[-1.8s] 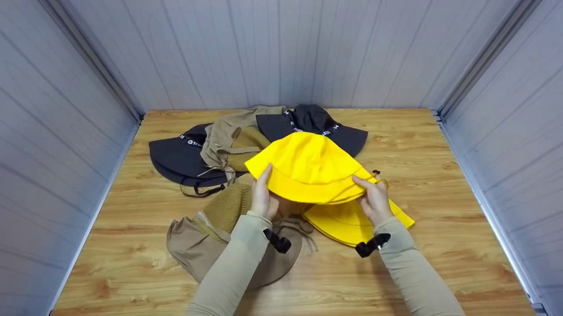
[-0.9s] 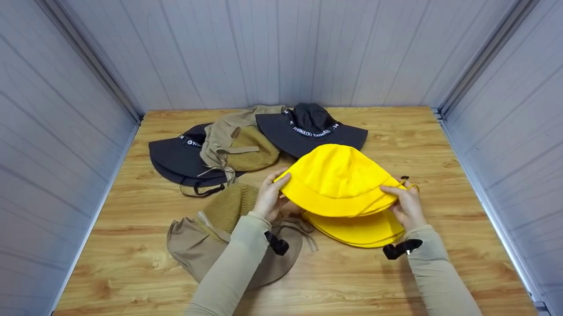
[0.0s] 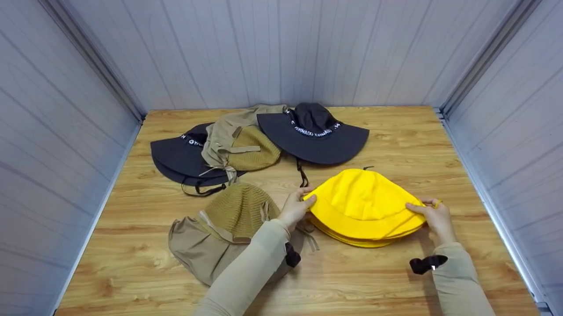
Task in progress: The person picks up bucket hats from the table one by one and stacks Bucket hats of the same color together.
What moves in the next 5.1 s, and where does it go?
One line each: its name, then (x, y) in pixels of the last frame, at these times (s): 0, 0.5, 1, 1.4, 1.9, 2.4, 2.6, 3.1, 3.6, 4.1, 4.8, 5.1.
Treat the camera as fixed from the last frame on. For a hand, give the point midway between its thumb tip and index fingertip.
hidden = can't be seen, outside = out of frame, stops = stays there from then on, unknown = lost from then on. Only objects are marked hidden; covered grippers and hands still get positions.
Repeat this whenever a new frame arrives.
left hand: (313, 190) (313, 199) (313, 200) (317, 201) (326, 207) (325, 210) unknown
right hand: (406, 200) (407, 206) (407, 208) (407, 202) (378, 202) (369, 205) stops

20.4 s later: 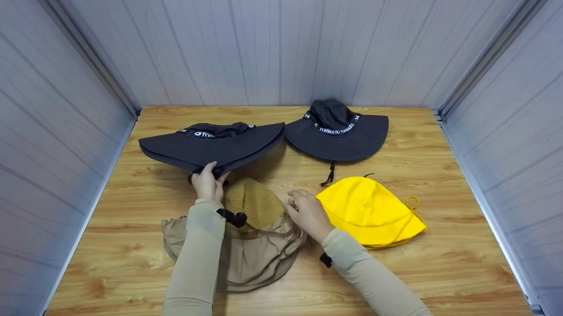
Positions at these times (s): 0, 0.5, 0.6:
black bucket hat with lettered band: (214, 146) (248, 141) hidden
left hand: (205, 159) (236, 159) unknown
right hand: (282, 197) (292, 173) unknown

